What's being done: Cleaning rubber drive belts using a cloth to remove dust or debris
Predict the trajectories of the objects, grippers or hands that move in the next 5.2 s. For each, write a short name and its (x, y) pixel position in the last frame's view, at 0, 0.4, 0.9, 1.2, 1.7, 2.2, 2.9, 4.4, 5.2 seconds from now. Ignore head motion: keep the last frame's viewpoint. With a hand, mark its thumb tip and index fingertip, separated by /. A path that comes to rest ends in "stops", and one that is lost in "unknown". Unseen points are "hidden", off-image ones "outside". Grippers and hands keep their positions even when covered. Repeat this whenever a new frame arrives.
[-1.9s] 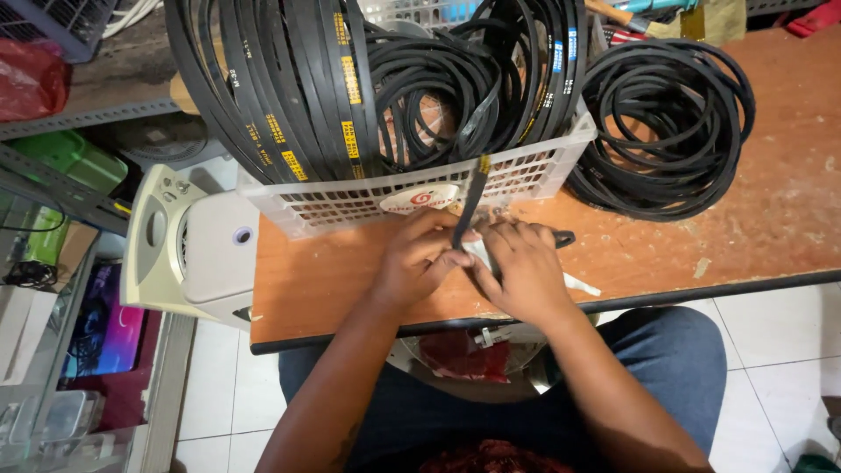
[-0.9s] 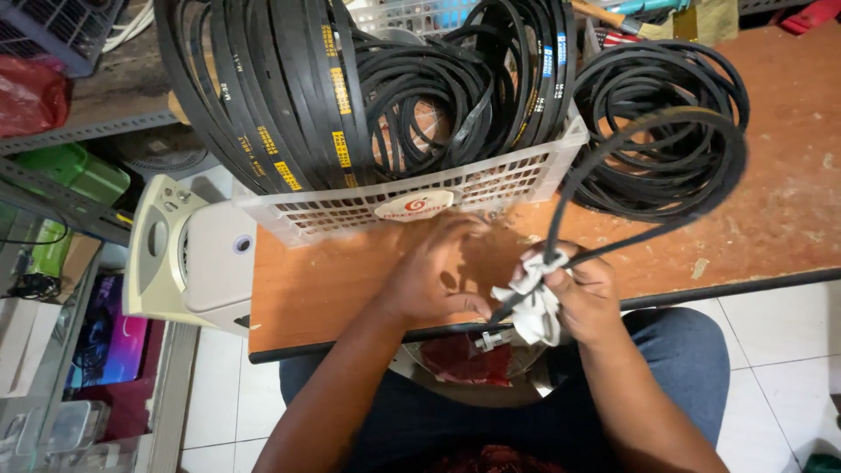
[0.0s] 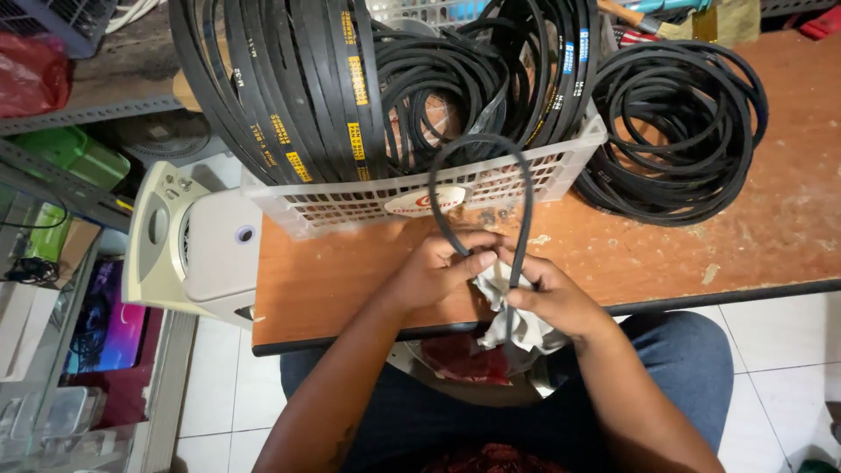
black rubber drive belt: (486, 223) (556, 272) (454, 307) (577, 183) (541, 179) (535, 178) (519, 197) (532, 206) (526, 201)
white cleaning cloth: (513, 309) (512, 304) (536, 284) (640, 243) (606, 246) (603, 241) (641, 230) (695, 225) (599, 207)
left hand: (497, 260)/(507, 241) (499, 251)/(505, 243) (491, 243)/(498, 226) (414, 204)/(482, 219) (422, 207)/(442, 220) (419, 200)/(435, 223) (411, 202)/(429, 227) (426, 216)/(436, 239) (427, 215)/(437, 235)
right hand: (505, 294)/(486, 260) (514, 237)/(486, 252) (532, 252)/(522, 241) (683, 198)/(668, 206) (651, 203)/(639, 191) (653, 197)/(635, 184) (704, 196)/(669, 167) (716, 199)/(731, 192) (599, 208)/(643, 175)

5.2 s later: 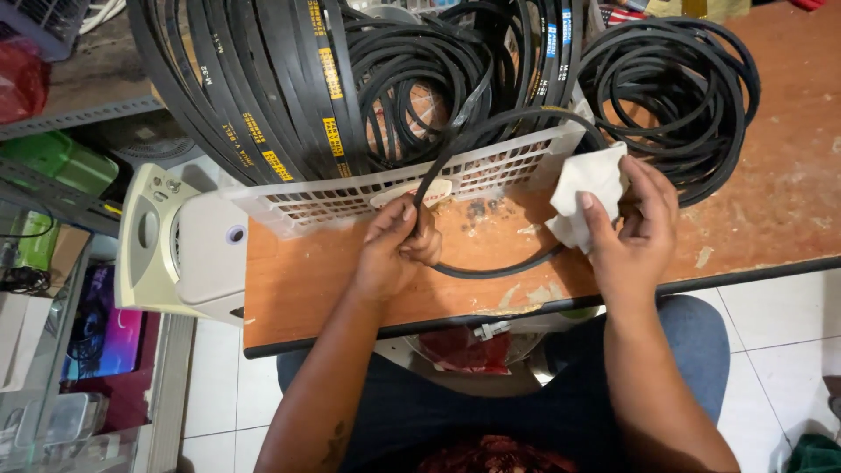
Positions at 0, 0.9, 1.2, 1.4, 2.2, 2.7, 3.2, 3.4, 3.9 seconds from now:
black rubber drive belt: (513, 192) (527, 216) (475, 227) (452, 245) (451, 252) (539, 218) (496, 245) stops
white cleaning cloth: (587, 194) (604, 243) (543, 290) (498, 317) (496, 323) (616, 248) (594, 228) (571, 228) (589, 213)
left hand: (412, 210)/(424, 230) (417, 214)/(434, 235) (398, 201)/(419, 215) (426, 216)/(438, 205) (442, 241)/(444, 208) (438, 220)/(456, 210) (446, 246)/(422, 228) (469, 252)/(473, 213) (477, 255)/(498, 224)
right hand: (587, 195)/(631, 160) (602, 200)/(611, 202) (526, 236)/(524, 237) (463, 278)/(465, 285) (468, 281)/(471, 288) (634, 197)/(658, 170) (588, 227)/(567, 215) (564, 227)/(541, 221) (583, 212)/(566, 198)

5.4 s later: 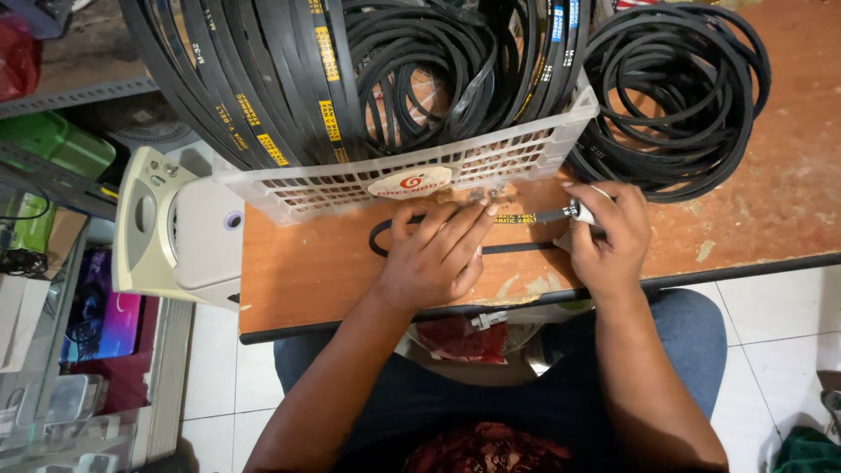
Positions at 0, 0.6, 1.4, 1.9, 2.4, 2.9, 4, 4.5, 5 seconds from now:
white cleaning cloth: (583, 213) (525, 240) (624, 198) (564, 206) (562, 201) (628, 193) (531, 216) (568, 198) (589, 183)
left hand: (474, 243)/(497, 212) (483, 255)/(503, 228) (466, 224)/(484, 200) (462, 240)/(488, 215) (463, 232)/(487, 209) (465, 224)/(484, 204) (472, 241)/(489, 229) (471, 231)/(489, 224) (462, 229)/(479, 223)
right hand: (579, 206)/(569, 189) (509, 250)/(496, 220) (619, 202)/(629, 172) (549, 217)/(571, 187) (545, 223)/(563, 180) (627, 188)/(646, 156) (510, 242)/(506, 223) (544, 221)/(542, 202) (574, 212)/(573, 189)

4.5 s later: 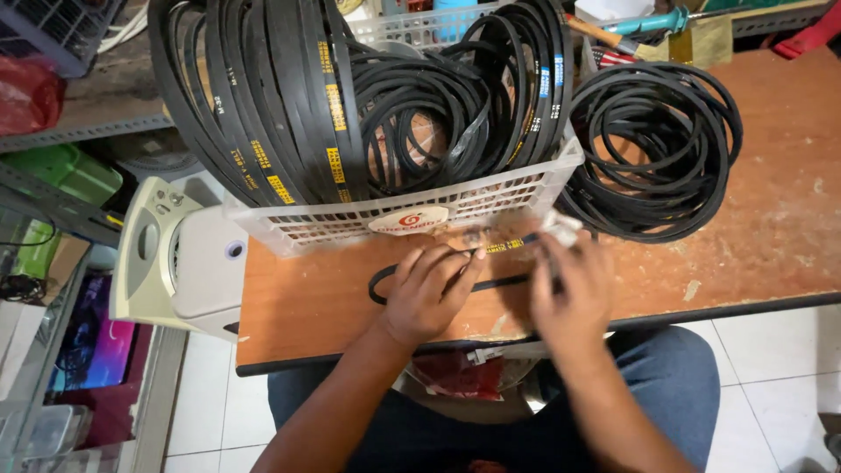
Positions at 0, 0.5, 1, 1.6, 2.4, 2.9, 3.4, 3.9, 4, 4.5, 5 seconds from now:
black rubber drive belt: (486, 263) (482, 261) (486, 263) (488, 266) (488, 267) (485, 263) (489, 268) (481, 278) (482, 277) (715, 132) hidden
white cleaning cloth: (560, 234) (579, 220) (530, 234) (533, 241) (576, 251) (558, 240) (501, 284) (573, 300) (569, 306) (651, 286) (598, 283)
left hand: (467, 264)/(485, 257) (459, 261)/(475, 256) (466, 262)/(480, 259) (465, 261)/(481, 259) (459, 262)/(477, 259) (460, 257)/(474, 257) (458, 265)/(475, 262) (438, 261)/(438, 257) (439, 273)/(438, 268) (480, 298)/(491, 302) (475, 284)/(485, 273)
right hand: (537, 255)/(535, 238) (566, 247)/(564, 226) (531, 261)/(522, 242) (522, 268)/(510, 255) (570, 239)/(571, 218) (552, 251)/(563, 224) (513, 286)/(504, 266) (553, 281)/(560, 251) (577, 268)/(575, 259) (723, 217)/(692, 215) (570, 267)/(568, 253)

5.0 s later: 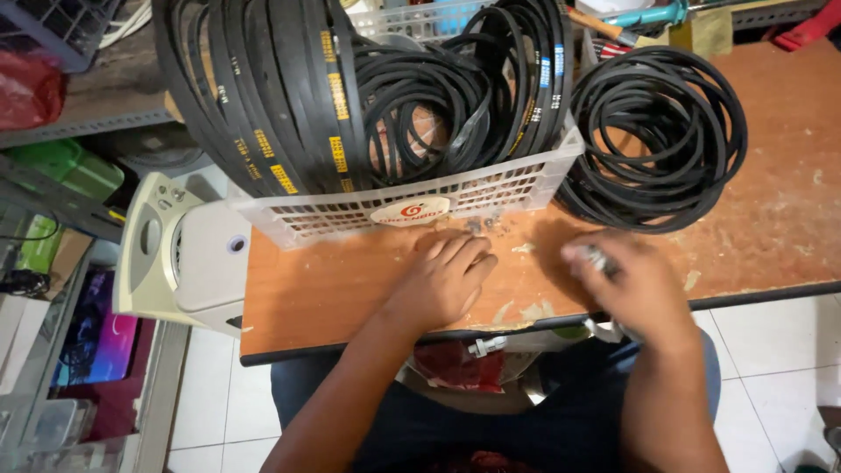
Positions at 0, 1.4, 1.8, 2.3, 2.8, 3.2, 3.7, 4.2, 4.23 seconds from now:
white cleaning cloth: (602, 273) (549, 81) (548, 80) (563, 8) (576, 80) (646, 199) (537, 311) (692, 307) (698, 306)
black rubber drive belt: hidden hidden (504, 47) outside outside outside (496, 160) (751, 139) (759, 138)
left hand: (479, 275)/(490, 264) (478, 277)/(494, 259) (477, 276)/(494, 260) (477, 270)/(497, 254) (477, 272)/(495, 254) (478, 271)/(493, 247) (490, 270)/(474, 212) (463, 222)/(444, 170) (461, 207)/(442, 144)
right hand: (573, 257)/(572, 244) (473, 71)/(481, 81) (463, 67)/(479, 67) outside (525, 20)/(552, 3) (756, 112)/(764, 139) (576, 219)/(576, 223) (806, 257)/(786, 275) (812, 258)/(787, 274)

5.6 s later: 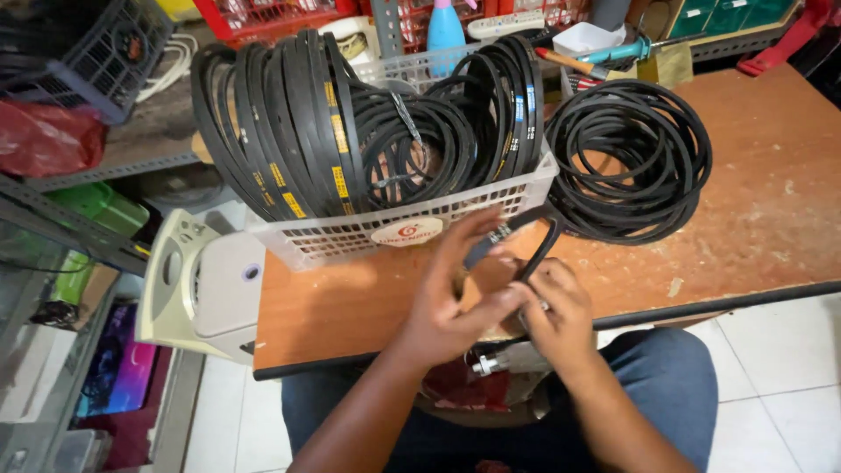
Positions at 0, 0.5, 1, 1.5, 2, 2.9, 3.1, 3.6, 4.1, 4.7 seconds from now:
white cleaning cloth: (536, 313) (557, 297) (591, 323) (590, 316) (624, 267) (576, 262) (546, 266) (514, 254) (537, 218) (464, 267)
black rubber drive belt: (510, 256) (465, 255) (514, 288) (493, 313) (512, 292) (471, 281) (458, 271) (436, 269) (441, 260) (446, 247)
left hand: (518, 296)/(492, 208) (502, 254)/(500, 233) (561, 306)/(559, 248) (547, 346)/(528, 326) (433, 327)/(466, 286) (405, 295)/(406, 296) (416, 303)/(410, 270) (382, 273)/(400, 257) (416, 272)/(424, 262) (441, 273)/(453, 259)
right hand: (512, 282)/(514, 264) (558, 301)/(574, 253) (573, 343)/(569, 335) (541, 349)/(552, 309) (605, 237)/(605, 234) (558, 232)/(571, 232) (547, 252)/(539, 238) (503, 257)/(492, 237) (560, 229)/(587, 219) (446, 284)/(446, 244)

